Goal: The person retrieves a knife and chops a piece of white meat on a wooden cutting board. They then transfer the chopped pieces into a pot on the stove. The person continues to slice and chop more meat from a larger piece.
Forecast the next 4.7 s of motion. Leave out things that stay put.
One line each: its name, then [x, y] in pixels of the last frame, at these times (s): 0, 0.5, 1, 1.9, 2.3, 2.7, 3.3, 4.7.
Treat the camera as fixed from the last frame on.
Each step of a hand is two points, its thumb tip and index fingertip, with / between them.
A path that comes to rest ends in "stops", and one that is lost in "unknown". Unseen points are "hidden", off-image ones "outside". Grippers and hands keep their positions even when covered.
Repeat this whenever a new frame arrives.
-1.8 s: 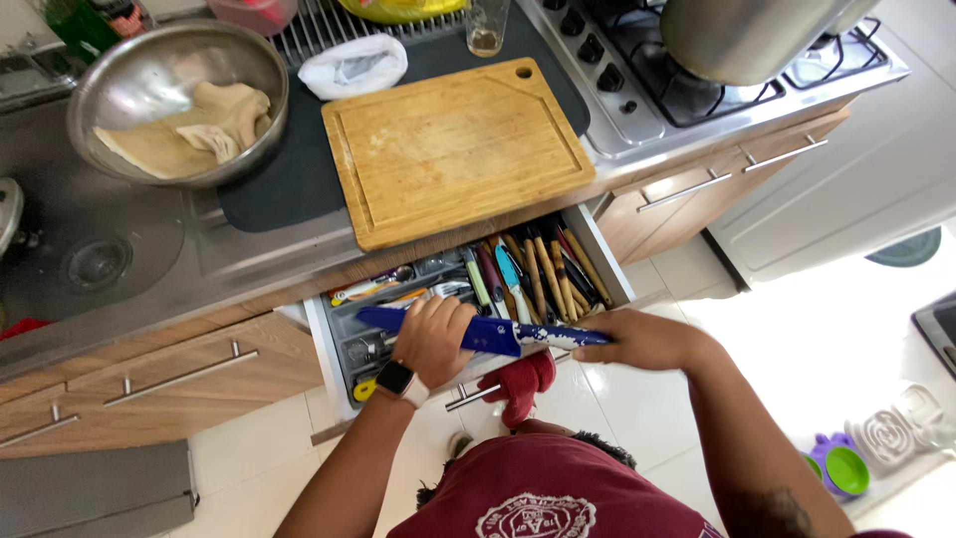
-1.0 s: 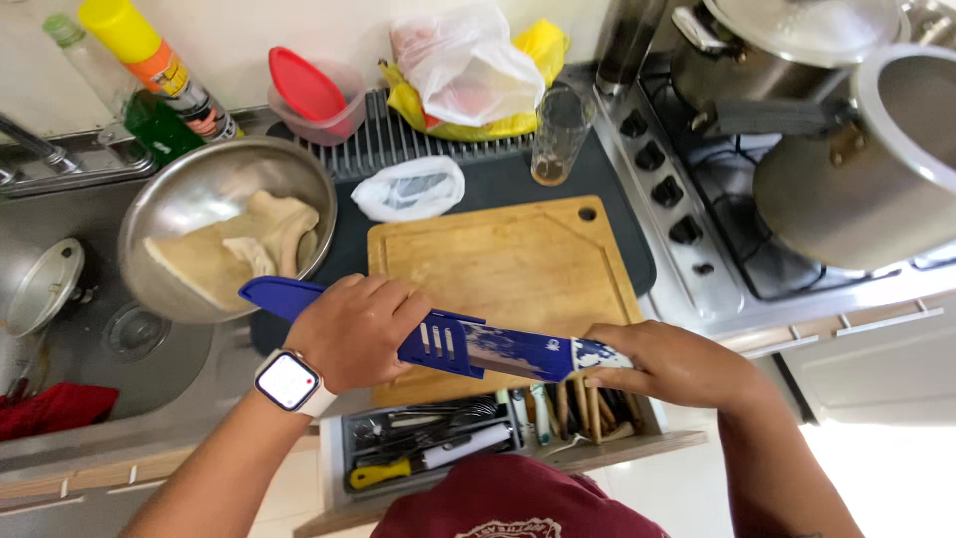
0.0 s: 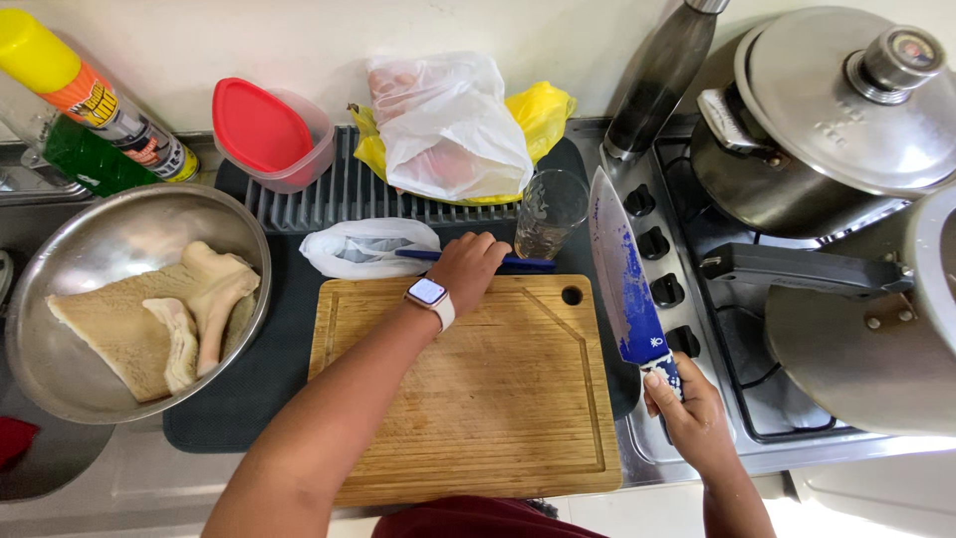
blue chef's knife: [638, 311] [529, 322] [487, 324] [500, 337] [508, 384] [480, 384] [466, 377] [445, 369]
strip of white meat: [178, 338] [178, 338] [178, 338] [322, 322] [435, 359] [442, 365] [439, 364] [431, 370]
left hand: [485, 262]/[506, 254] [453, 307]/[447, 291] [384, 392]/[374, 351] [314, 349]/[306, 301] [441, 380]/[436, 344] [448, 374]/[453, 358] [451, 366]/[453, 356] [443, 370]/[445, 358]
right hand: [648, 374]/[654, 393] [562, 374]/[563, 393] [515, 358]/[499, 370] [519, 375]/[509, 381] [537, 438]/[537, 383] [521, 446]/[508, 403] [500, 427]/[489, 382] [471, 419]/[463, 373]

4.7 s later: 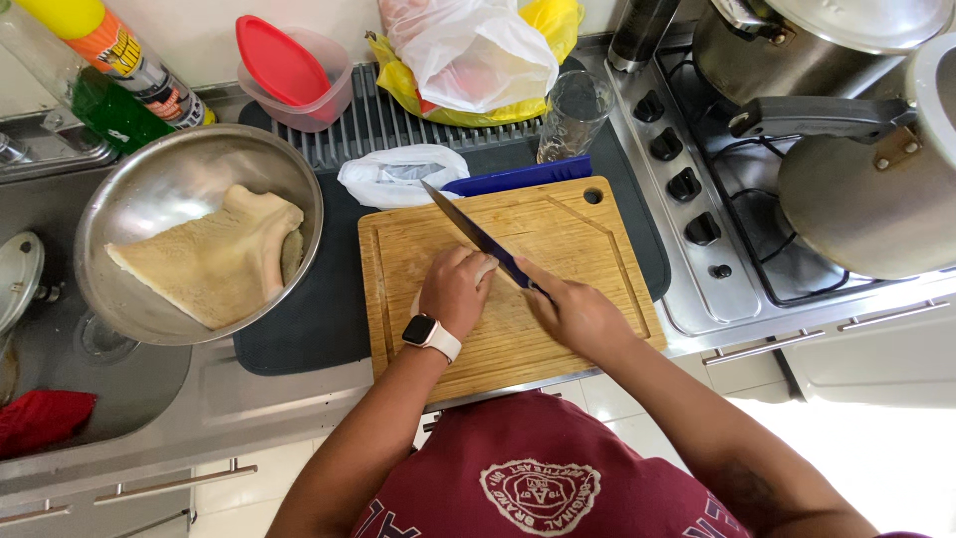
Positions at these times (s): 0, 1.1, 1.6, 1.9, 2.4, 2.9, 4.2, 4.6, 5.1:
blue chef's knife: [502, 259] [529, 296] [502, 270] [526, 295] [527, 295] [532, 289] [520, 309] [500, 297] [508, 307]
strip of white meat: [481, 273] [479, 276] [478, 273] [476, 272] [480, 275] [469, 283] [466, 281] [464, 285] [458, 292]
left hand: [490, 276]/[491, 264] [488, 280]/[479, 266] [483, 276]/[480, 267] [482, 275]/[479, 264] [482, 278]/[479, 265] [477, 288]/[472, 275] [475, 282]/[473, 275] [475, 287]/[472, 277] [471, 289]/[466, 285]
right hand: [532, 297]/[518, 261] [569, 346]/[551, 306] [534, 317]/[519, 278] [563, 341]/[548, 302] [565, 341]/[543, 300] [562, 333]/[548, 296] [558, 340]/[536, 310] [530, 331]/[507, 298] [546, 347]/[523, 310]

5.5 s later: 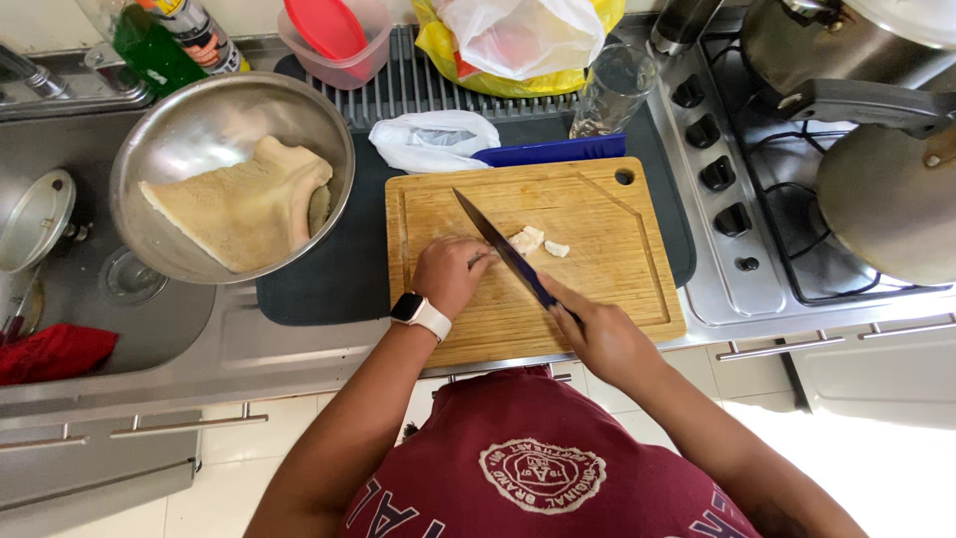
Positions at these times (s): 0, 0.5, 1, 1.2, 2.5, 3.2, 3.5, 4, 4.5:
blue chef's knife: [527, 273] [533, 286] [531, 284] [544, 277] [529, 291] [514, 293] [526, 306] [484, 269] [527, 282]
strip of white meat: [478, 257] [478, 258] [478, 260] [475, 261] [468, 262] [461, 275] stops
left hand: [495, 258]/[491, 253] [491, 258]/[491, 253] [491, 261]/[490, 251] [488, 266]/[478, 246] [480, 261]/[478, 257] [476, 277]/[471, 268] [476, 276]/[472, 270] [474, 275]/[473, 265] [471, 284]/[460, 263]
right hand: [561, 314]/[542, 283] [570, 325]/[551, 294] [567, 322]/[547, 288] [576, 321]/[559, 283] [565, 324]/[541, 288] [551, 336]/[532, 297] [567, 345]/[543, 308] [514, 307]/[492, 269] [562, 327]/[541, 284]

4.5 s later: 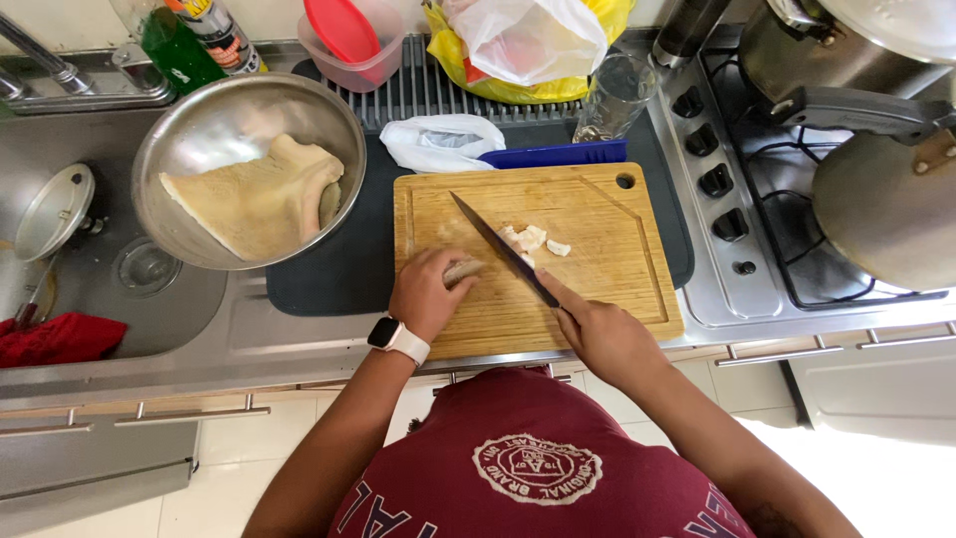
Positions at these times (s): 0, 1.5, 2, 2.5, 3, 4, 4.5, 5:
blue chef's knife: [527, 273] [521, 279] [501, 278] [460, 246] [517, 282] [496, 291] [487, 291] [453, 271]
strip of white meat: [460, 272] [453, 262] [452, 273] [454, 272] [456, 276] [447, 279] [441, 281] [441, 284]
left hand: [473, 278]/[462, 257] [465, 260]/[462, 252] [467, 267]/[466, 262] [464, 266]/[465, 264] [467, 273]/[465, 264] [454, 273]/[457, 270] [450, 280]/[448, 273] [449, 281]/[451, 274]
right hand: [560, 317]/[541, 276] [556, 312]/[535, 276] [536, 317]/[518, 280] [482, 271]/[465, 241] [553, 317]/[533, 282] [529, 325]/[507, 292] [521, 326]/[500, 287] [482, 305]/[460, 268]

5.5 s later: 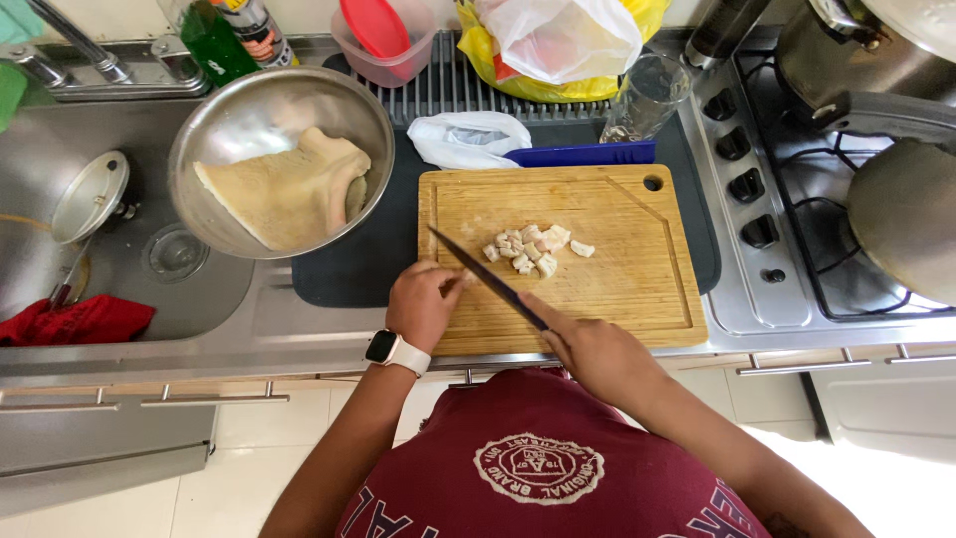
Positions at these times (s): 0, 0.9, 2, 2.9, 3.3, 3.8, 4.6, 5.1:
blue chef's knife: [511, 299] [536, 281] [634, 272] [622, 270] [602, 274] [599, 285] [645, 273] [622, 288]
strip of white meat: [454, 282] [472, 268] hidden hidden hidden hidden hidden hidden
chopped white meat pieces: [535, 247] [535, 247] [563, 244] [571, 238] [564, 239] [559, 250] [585, 242] [568, 239]
left hand: [463, 282]/[459, 274] [466, 276]/[471, 261] [556, 248]/[555, 239] [563, 249]/[561, 239] [558, 243]/[560, 240] [555, 230]/[555, 230] [563, 242]/[562, 235] [578, 262]/[574, 256]
right hand: [547, 334]/[525, 296] [568, 322]/[551, 280] [652, 317]/[649, 278] [635, 315]/[631, 279] [619, 310]/[613, 279] [618, 323]/[611, 288] [662, 321]/[654, 281] [647, 334]/[638, 292]

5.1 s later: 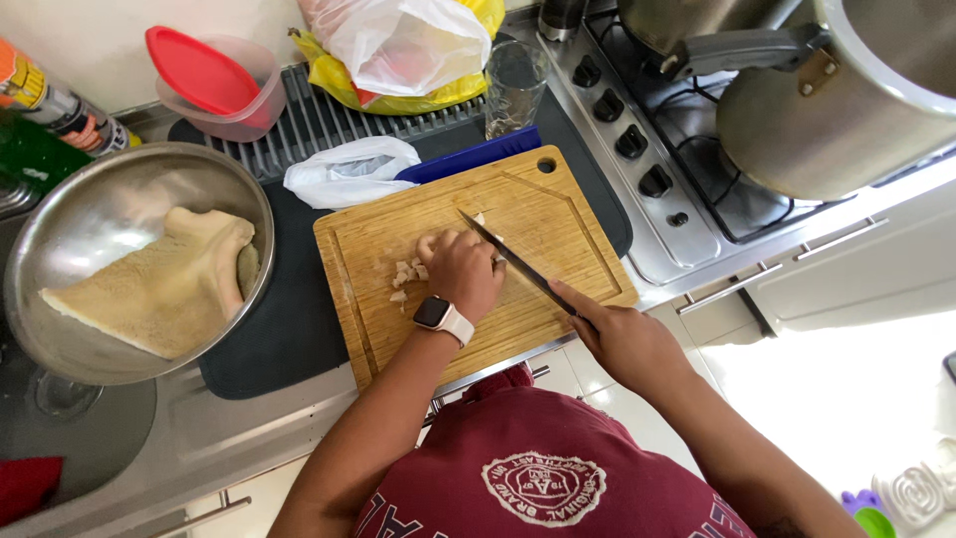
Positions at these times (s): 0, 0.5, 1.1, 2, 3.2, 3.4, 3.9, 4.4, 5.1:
blue chef's knife: [542, 284] [509, 248] [576, 247] [552, 262] [508, 256] [531, 274] [549, 261] [550, 268] [516, 272]
left hand: [499, 265]/[493, 260] [497, 263]/[498, 262] [485, 245]/[487, 241] [489, 259]/[485, 252] [486, 251]/[475, 252] [465, 241]/[458, 244] [458, 276]/[464, 265] [463, 263]/[472, 259] [463, 266]/[457, 261]
right hand: [578, 323]/[558, 283] [542, 280]/[520, 248] [619, 279]/[590, 247] [587, 301]/[564, 267] [541, 286]/[517, 254] [568, 304]/[539, 271] [586, 294]/[566, 259] [589, 305]/[568, 268] [559, 296]/[531, 269]

